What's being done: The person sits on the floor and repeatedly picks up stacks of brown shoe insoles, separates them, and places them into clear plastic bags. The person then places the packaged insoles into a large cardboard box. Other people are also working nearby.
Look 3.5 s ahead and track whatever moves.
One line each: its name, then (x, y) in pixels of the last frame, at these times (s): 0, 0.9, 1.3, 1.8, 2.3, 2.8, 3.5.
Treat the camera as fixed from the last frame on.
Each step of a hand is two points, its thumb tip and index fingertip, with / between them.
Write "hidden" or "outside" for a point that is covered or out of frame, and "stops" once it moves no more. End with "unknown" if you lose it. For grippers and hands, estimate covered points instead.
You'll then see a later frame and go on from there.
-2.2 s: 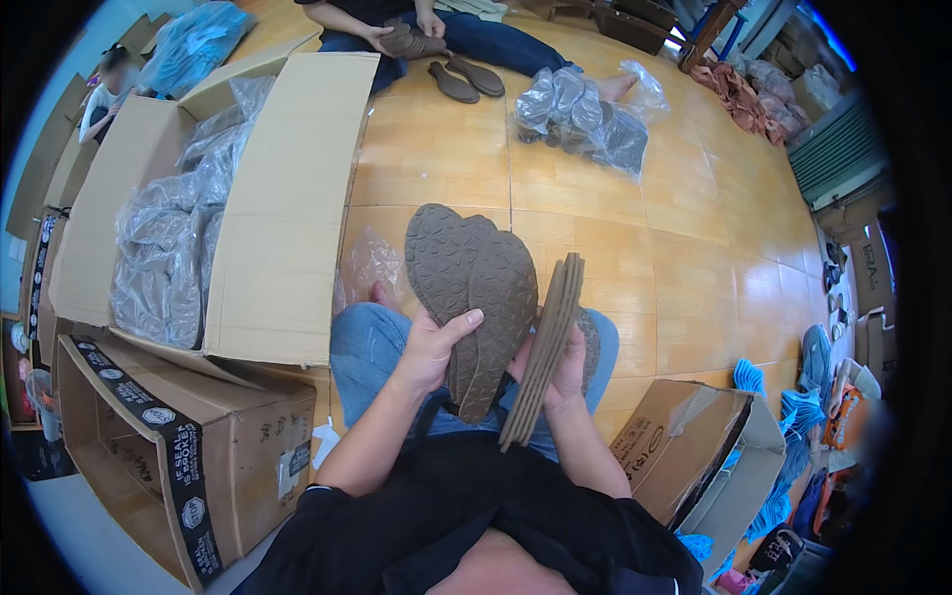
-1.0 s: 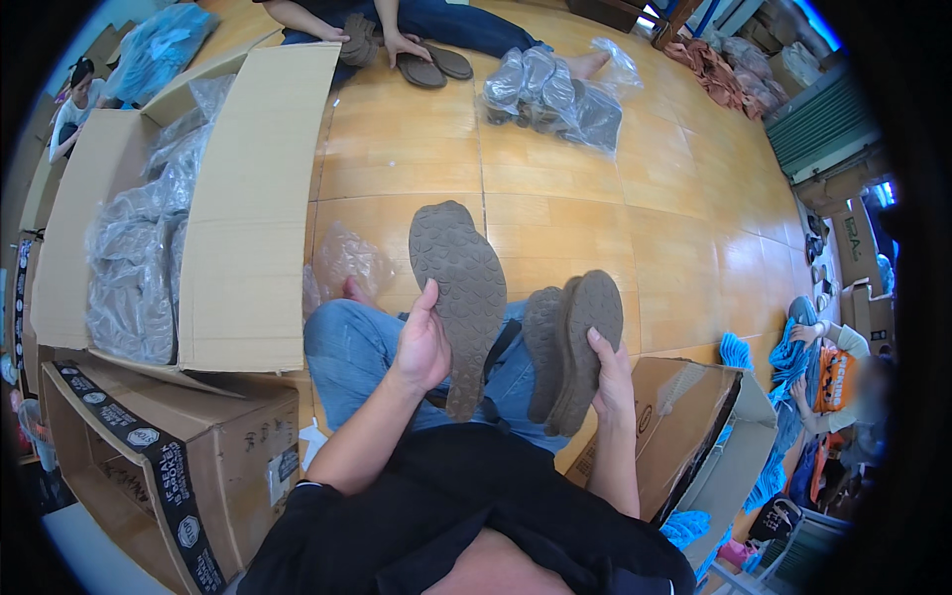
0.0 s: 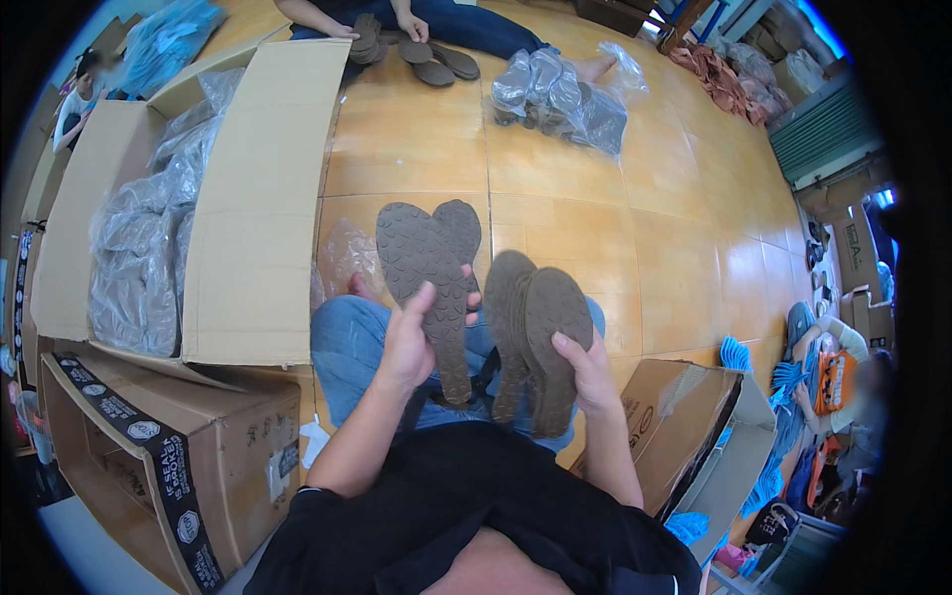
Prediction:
stack of brown insoles: (547, 342) (558, 332) (489, 300) (426, 274) (589, 218) (590, 270) (590, 270)
small bunch of brown insoles: (590, 337) (590, 337) (590, 337) (590, 337) (590, 337) (526, 343) (510, 315)
left hand: (428, 282)/(449, 264) (406, 273)/(452, 258) (458, 303)/(461, 262) (367, 281)/(449, 232) (434, 243)/(430, 240) (477, 328)/(465, 307) (492, 336)/(458, 301)
right hand: (555, 336)/(557, 306) (592, 304)/(550, 282) (495, 305)/(520, 267) (544, 289)/(518, 263) (600, 236)/(604, 233) (608, 288)/(620, 293) (509, 336)/(527, 304)

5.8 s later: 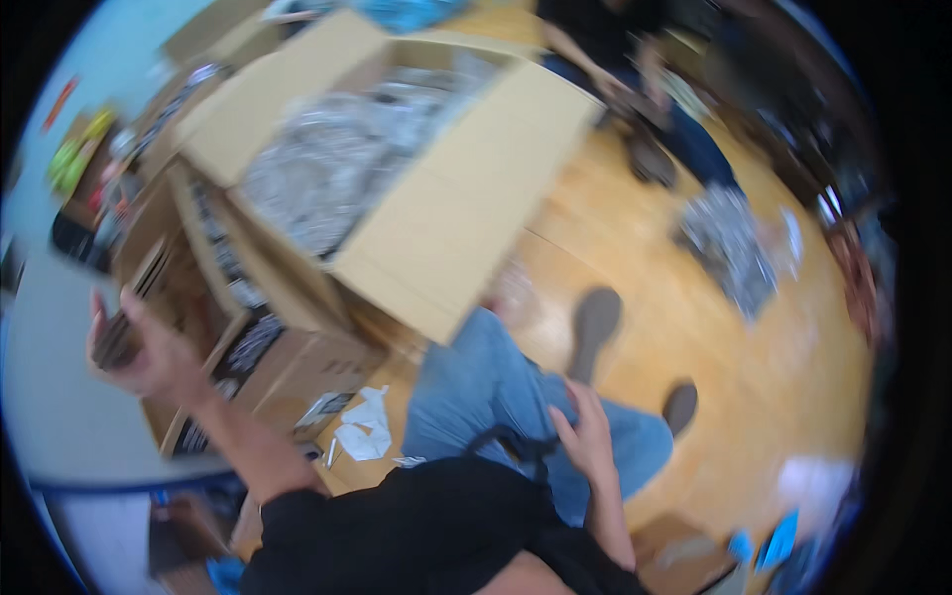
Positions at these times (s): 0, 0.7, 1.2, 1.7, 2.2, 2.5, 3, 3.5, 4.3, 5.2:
stack of brown insoles: (593, 330) (589, 329) (579, 320) (584, 357) (584, 374) (583, 361) (571, 365) (560, 362) (577, 368) (578, 373)
left hand: (126, 289)/(97, 310) (526, 331)/(533, 313) (521, 328)/(524, 313) (566, 361)/(588, 351) (561, 374)/(574, 343) (565, 372)/(563, 326) (546, 373)/(562, 332) (549, 378)/(557, 330) (542, 351)/(542, 302) (550, 353)/(558, 319)
right hand: (555, 411)/(570, 384) (600, 319)/(613, 333) (572, 303)/(595, 313) (581, 357)/(622, 333) (616, 386)/(625, 364) (605, 388)/(631, 362) (650, 382)/(645, 361) (628, 397)/(621, 367) (635, 402)/(608, 364) (640, 412)/(615, 376)

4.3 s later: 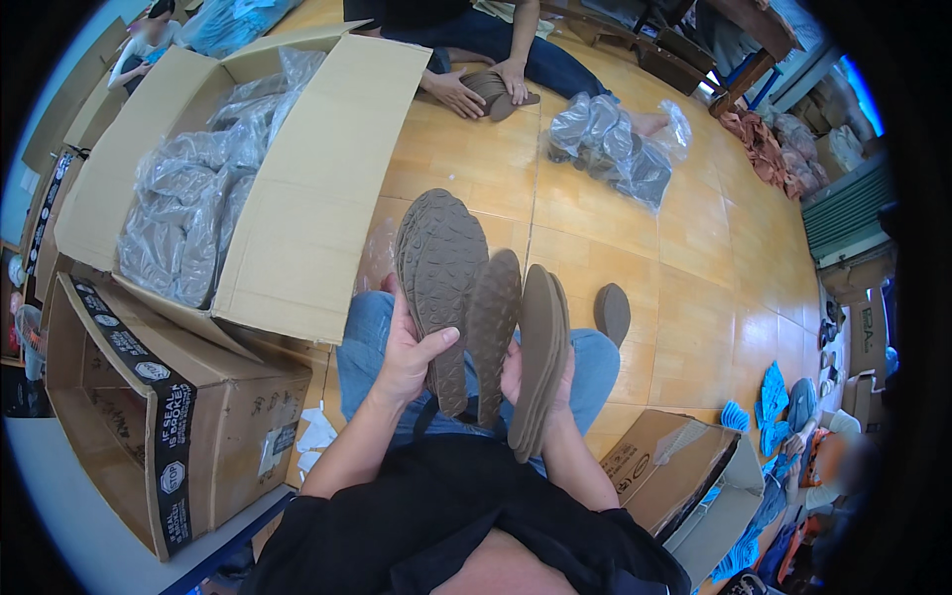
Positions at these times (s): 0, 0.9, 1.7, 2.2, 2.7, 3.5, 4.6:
stack of brown insoles: (483, 320) (487, 324) (533, 350) (539, 352) (550, 350) (499, 328) (515, 393)
left hand: (437, 318)/(423, 269) (445, 316)/(443, 280) (451, 312)/(463, 286) (420, 294)/(459, 284) (447, 308)/(468, 297) (487, 420)/(485, 320) (500, 436)/(502, 337)
right hand: (556, 331)/(516, 304) (566, 339)/(528, 312) (571, 324)/(514, 304) (582, 328)/(523, 299) (593, 327)/(538, 301) (535, 330)/(517, 299) (525, 341)/(518, 305)

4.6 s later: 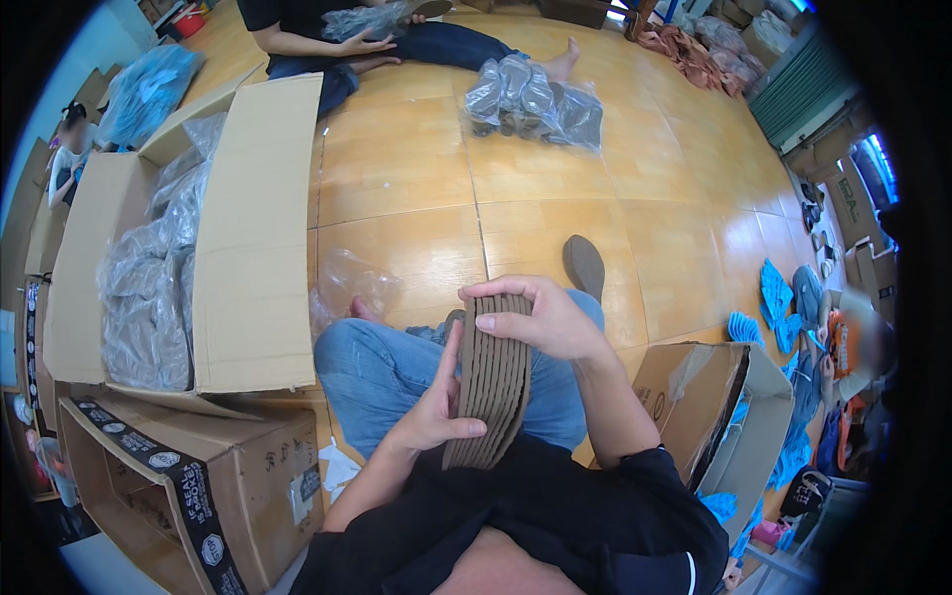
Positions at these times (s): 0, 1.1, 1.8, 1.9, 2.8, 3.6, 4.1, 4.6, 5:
stack of brown insoles: (491, 379) (426, 324) (489, 291) (514, 287) (588, 272) (590, 266) (579, 273) (570, 268) (561, 263)
single brown insole: (455, 321) hidden hidden hidden (456, 276) hidden hidden hidden hidden
left hand: (490, 426)/(466, 327) (398, 317)/(410, 284) (427, 267)/(450, 251) (445, 268)/(475, 256) (451, 324)/(440, 307) (137, 488)/(121, 437) (191, 377)/(173, 325) (257, 371)/(224, 343) (333, 349)/(307, 319)
right hand: (481, 327)/(466, 292) (475, 378)/(522, 300) (497, 344)/(479, 306) (504, 320)/(495, 291) (596, 271)/(592, 261) (596, 266)/(593, 264) (581, 272)/(595, 267) (570, 283)/(598, 250) (566, 291)/(579, 234)

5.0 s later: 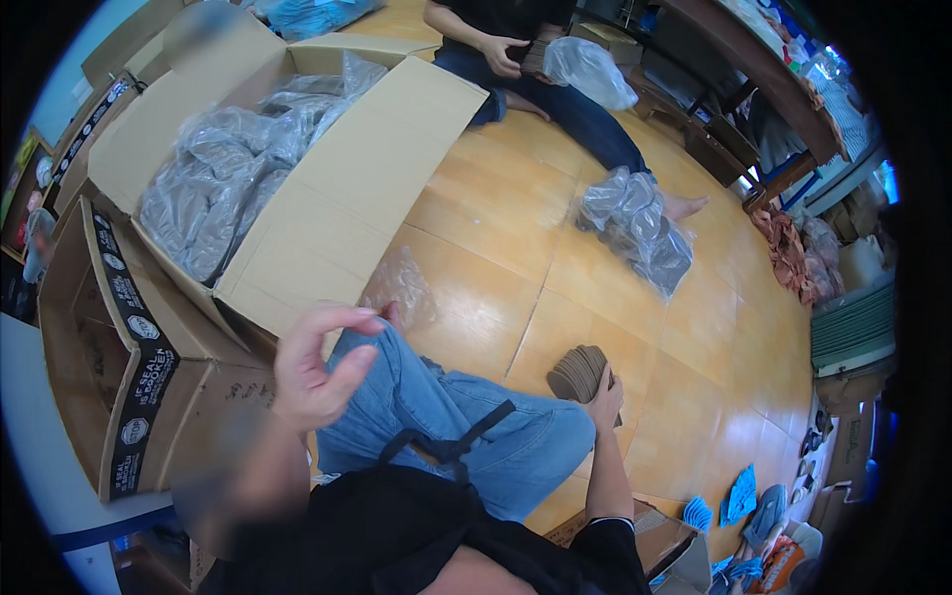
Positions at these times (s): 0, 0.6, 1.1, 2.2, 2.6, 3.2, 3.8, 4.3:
stack of brown insoles: (582, 378) (582, 382) (577, 384) (587, 389) (587, 387) (587, 388) (565, 351) (560, 352)
clear plastic bag: (399, 287) (399, 287) (398, 288) (434, 291) (524, 310) (529, 268) (528, 263) (528, 257)
left hand: (374, 351)/(368, 311) (437, 326)/(437, 315) (430, 329)/(430, 311) (450, 332)/(442, 332) (526, 375)/(524, 372) (509, 330)/(519, 321) (492, 321)/(504, 312) (501, 308)/(512, 302)
right hand: (571, 403)/(612, 363) (566, 401)/(609, 373) (565, 403)/(599, 382) (561, 410)/(611, 395) (563, 409)/(613, 395) (564, 411)/(612, 394) (554, 386)/(594, 349) (552, 391)/(583, 348)

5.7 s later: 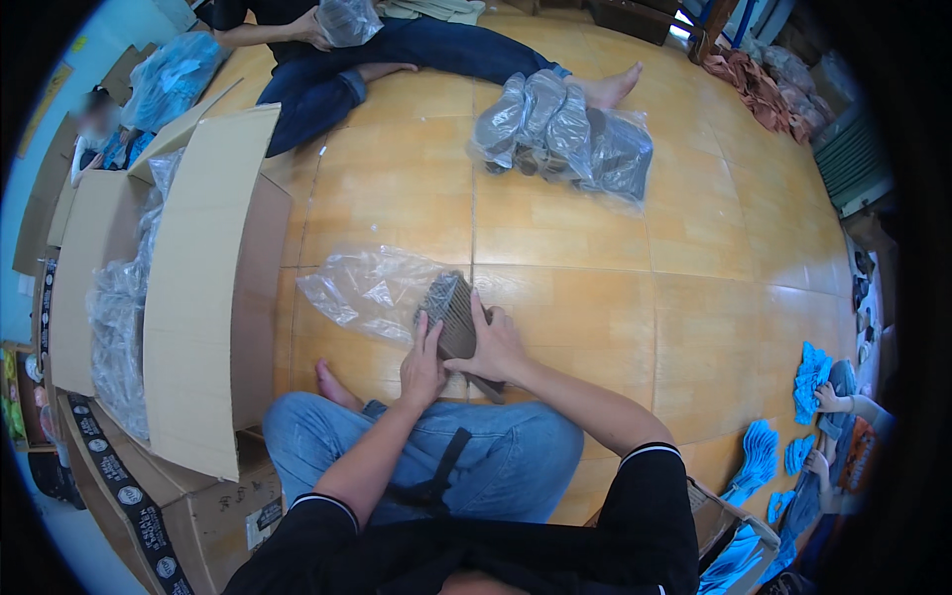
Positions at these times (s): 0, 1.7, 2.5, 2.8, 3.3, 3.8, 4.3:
stack of brown insoles: (457, 324) (482, 357) (470, 319) (460, 298) (463, 295) (462, 286) (451, 281)
clear plastic bag: (375, 292) (438, 307) (452, 262) (438, 262) (441, 263) (436, 254) (430, 253)
left hand: (437, 359)/(438, 318) (461, 388)/(458, 386) (455, 352)/(451, 341) (447, 332)/(437, 339) (458, 358)/(443, 338) (453, 353)/(439, 332) (441, 338)/(431, 337)
right hand: (453, 363)/(479, 290) (519, 345)/(519, 345) (503, 325)/(499, 328) (502, 304)/(499, 307) (490, 336)/(515, 297) (508, 354)/(498, 294) (499, 336)/(488, 287)

